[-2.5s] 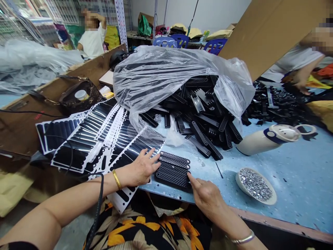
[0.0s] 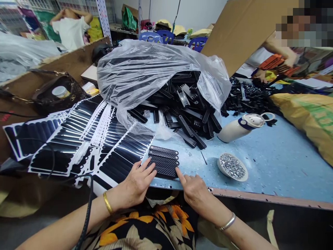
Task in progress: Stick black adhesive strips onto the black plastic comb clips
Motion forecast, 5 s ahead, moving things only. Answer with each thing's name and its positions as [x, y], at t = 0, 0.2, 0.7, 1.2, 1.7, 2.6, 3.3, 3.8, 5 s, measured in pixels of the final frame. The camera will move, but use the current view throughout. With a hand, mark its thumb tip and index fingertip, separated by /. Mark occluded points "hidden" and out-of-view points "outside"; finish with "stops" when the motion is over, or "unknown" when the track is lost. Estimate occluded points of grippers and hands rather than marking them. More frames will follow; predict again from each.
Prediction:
left hand: [146, 182]/[158, 172] [146, 182]/[158, 173] [142, 170]/[150, 163] [139, 166]/[145, 163] [139, 165]/[145, 162] [142, 165]/[146, 162] [150, 169]/[154, 168] [156, 164]/[156, 167] [144, 162]/[150, 159]
right hand: [189, 185]/[175, 168] [187, 178]/[174, 169] [229, 168]/[233, 168] [229, 164]/[229, 165] [237, 166]/[234, 168] [181, 163]/[178, 166] [167, 168]/[164, 170] [171, 170]/[167, 170] [173, 178]/[168, 178]

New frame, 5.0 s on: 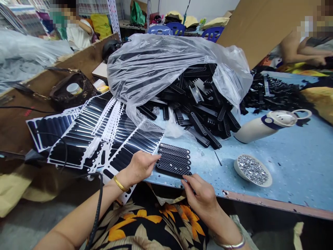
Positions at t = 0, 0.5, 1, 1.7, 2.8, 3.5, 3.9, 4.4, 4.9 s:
left hand: [155, 160]/[161, 158] [157, 160]/[159, 162] [160, 159]/[163, 160] [152, 162]/[163, 157] [147, 166]/[160, 159] [161, 180]/[176, 169] [160, 179]/[174, 169] [157, 178]/[171, 168] [155, 179]/[170, 168]
right hand: [185, 179]/[180, 178] [184, 178]/[179, 177] [183, 180]/[179, 179] [183, 181]/[178, 180] [189, 175]/[184, 170] [196, 185]/[182, 172] [204, 191]/[188, 174] [200, 192]/[189, 174] [197, 183]/[187, 173]

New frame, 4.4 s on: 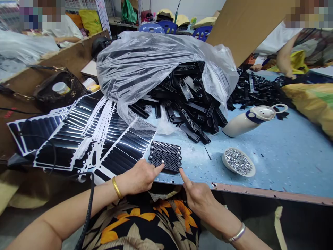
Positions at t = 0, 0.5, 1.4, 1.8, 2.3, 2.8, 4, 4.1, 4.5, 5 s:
left hand: [150, 175]/[164, 165] [148, 176]/[163, 164] [149, 177]/[163, 165] [149, 178]/[163, 165] [150, 178]/[163, 165] [151, 178]/[164, 165] [150, 178]/[164, 165] [150, 177]/[164, 165] [146, 176]/[161, 164] [137, 171]/[153, 163]
right hand: [191, 187]/[181, 170] [188, 178]/[179, 169] [188, 178]/[179, 169] [188, 177]/[179, 169] [189, 179]/[178, 170] [183, 171]/[179, 171] [192, 180]/[181, 171] [195, 182]/[180, 172] [195, 181]/[180, 172] [190, 181]/[179, 172]

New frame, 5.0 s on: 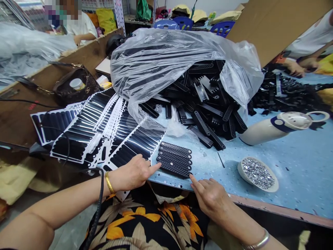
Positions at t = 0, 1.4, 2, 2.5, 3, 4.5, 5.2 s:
white sheet of black adhesive strips: [134, 148] [134, 148] [134, 148] [134, 148] [132, 156] [125, 156] [125, 154]
black adhesive strip: hidden hidden hidden hidden hidden [118, 185] [200, 186]
small silver washer: [171, 164] [158, 165] [159, 163] stops
left hand: [144, 171]/[160, 164] [159, 168]/[159, 160] [154, 165]/[159, 162] [153, 167]/[155, 165] [102, 170]/[104, 176] [114, 182]/[114, 186] [102, 174]/[101, 171]
right hand: [198, 187]/[187, 176] [222, 166]/[217, 168] [200, 183]/[196, 182] [194, 177]/[190, 173] [134, 195]/[135, 192] [111, 188]/[114, 180] [215, 200]/[215, 191]

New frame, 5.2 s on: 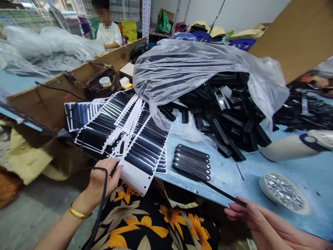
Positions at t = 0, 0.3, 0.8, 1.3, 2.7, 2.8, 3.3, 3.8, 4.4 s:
black adhesive strip: [225, 194] [194, 192] [197, 185] [192, 184] [189, 172] stops
left hand: [123, 166]/[121, 163] [174, 168]/[171, 182] [184, 172]/[176, 176] [185, 176]/[178, 179] [176, 171]/[177, 168] [176, 171]/[178, 168] [176, 171]/[178, 169] [176, 168]/[178, 168] [177, 164]/[177, 170]
right hand: [245, 210]/[242, 201] [218, 213]/[210, 202] [210, 193]/[206, 187] [205, 192]/[198, 188] [203, 178]/[198, 177] [202, 178]/[198, 176] [201, 177]/[196, 177] stops

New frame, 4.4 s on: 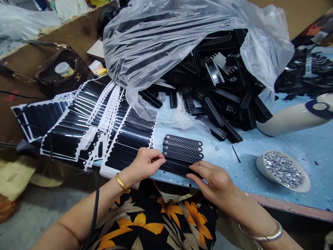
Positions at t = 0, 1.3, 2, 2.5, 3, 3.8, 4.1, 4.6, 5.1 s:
black adhesive strip: [177, 165] [179, 167] [182, 170] [182, 170] [180, 169] [181, 170] [182, 169] [195, 174] [198, 172]
left hand: [164, 160]/[164, 166] [165, 160]/[162, 167] [165, 162]/[163, 166] [164, 162]/[162, 167] [165, 162]/[163, 166] [165, 163]/[162, 166] [165, 163]/[162, 168] [195, 178]/[196, 176] [188, 174]/[199, 171]
right hand: [190, 171]/[186, 174] [195, 173]/[188, 167] [202, 177]/[201, 169] [203, 181]/[197, 183] [198, 178]/[193, 174] [198, 175]/[199, 176] [201, 182]/[200, 169] [203, 177]/[200, 171] [206, 177]/[199, 171]

